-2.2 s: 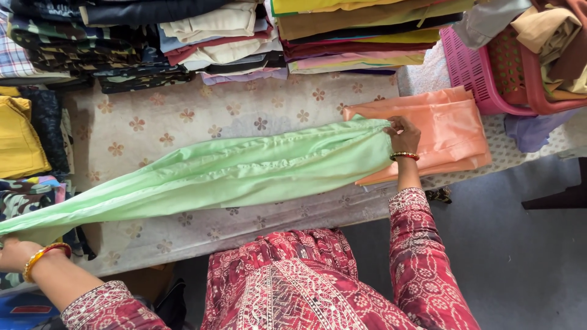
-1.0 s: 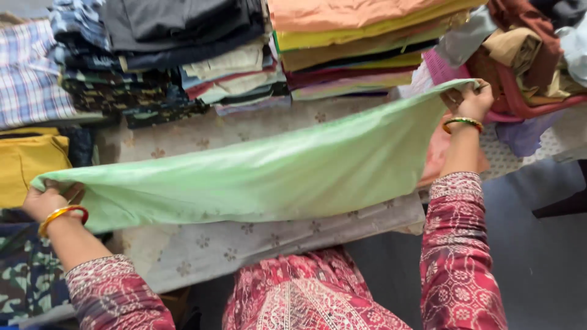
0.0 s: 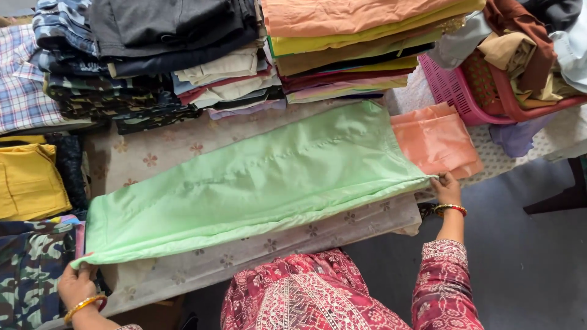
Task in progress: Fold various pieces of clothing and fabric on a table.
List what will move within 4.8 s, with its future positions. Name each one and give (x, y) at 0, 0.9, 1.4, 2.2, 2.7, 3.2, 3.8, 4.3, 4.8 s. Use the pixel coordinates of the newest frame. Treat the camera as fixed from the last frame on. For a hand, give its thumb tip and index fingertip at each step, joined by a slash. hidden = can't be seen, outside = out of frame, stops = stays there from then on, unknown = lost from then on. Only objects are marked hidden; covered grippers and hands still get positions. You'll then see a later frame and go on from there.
mint green trousers: (257, 188) (262, 189) (258, 183) (277, 160) (286, 147) (297, 151) (270, 176) (259, 182) (291, 178)
left hand: (87, 257)/(91, 252) (111, 275)/(115, 276) (145, 245)/(113, 252) (364, 115)/(373, 111) (378, 113)/(383, 115) (367, 133)/(375, 127) (246, 208)/(241, 196) (225, 212)/(210, 195) (200, 223)/(176, 207)
right hand: (431, 177)/(434, 174) (433, 166)/(438, 164) (393, 145)/(406, 130) (396, 157)/(405, 153) (400, 159)/(407, 155) (401, 150)/(408, 137) (388, 142)/(392, 133) (386, 156)/(398, 150) (417, 155)/(428, 150)

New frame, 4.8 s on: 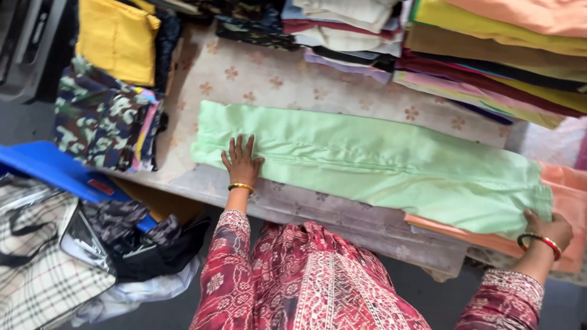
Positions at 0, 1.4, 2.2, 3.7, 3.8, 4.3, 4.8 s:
mint green trousers: (367, 163) (360, 165) (386, 168) (372, 159) (371, 158) (371, 161) (381, 164)
left hand: (263, 160)/(250, 136) (219, 153)/(214, 148) (280, 168)/(287, 148) (380, 201)/(374, 169) (370, 202)/(369, 175) (333, 177)/(332, 164) (417, 146)/(425, 138)
right hand: (526, 214)/(544, 216) (463, 204)/(481, 182) (373, 193)/(370, 176) (397, 178)/(393, 174) (393, 177)/(391, 174) (399, 177)/(403, 175) (403, 210)/(416, 186)

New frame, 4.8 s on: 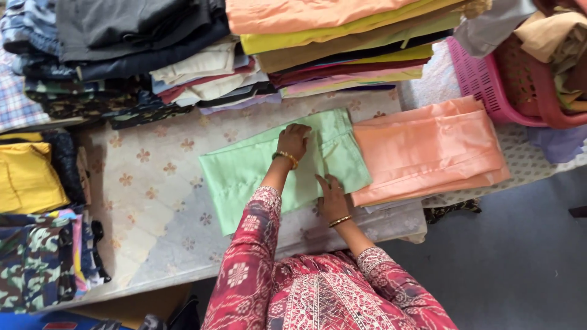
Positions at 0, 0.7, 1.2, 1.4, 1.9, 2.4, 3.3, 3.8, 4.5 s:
mint green trousers: (284, 170) (305, 161) (303, 159) (293, 163) (288, 167) (294, 165) (428, 152) (429, 149) (429, 140)
rust brown garment: (571, 11) (571, 11) (571, 11) (571, 11) (571, 11) (571, 11) (571, 11) (571, 11) outside
left hand: (307, 139)/(310, 129) (327, 127)/(325, 127) (291, 137)/(290, 125) (230, 170)/(223, 163) (228, 184)/(217, 177) (244, 184)/(241, 173) (362, 172)/(351, 151) (359, 154)/(350, 128) (313, 182)/(312, 171)
right hand: (322, 198)/(318, 174) (358, 184)/(351, 174) (352, 167)/(365, 152) (345, 161)/(358, 144) (346, 152)/(356, 147) (345, 151)/(351, 137) (480, 152)/(497, 139) (465, 145)/(478, 132) outside

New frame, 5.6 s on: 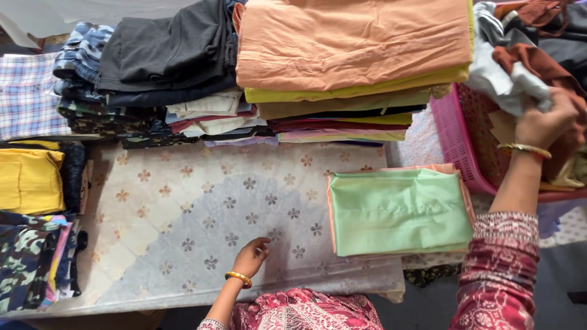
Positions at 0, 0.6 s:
light grey garment: (497, 73) (455, 165)
left hand: (267, 252)/(269, 240) (330, 234)/(351, 233)
right hand: (526, 100)/(534, 91) (405, 278)/(422, 255)

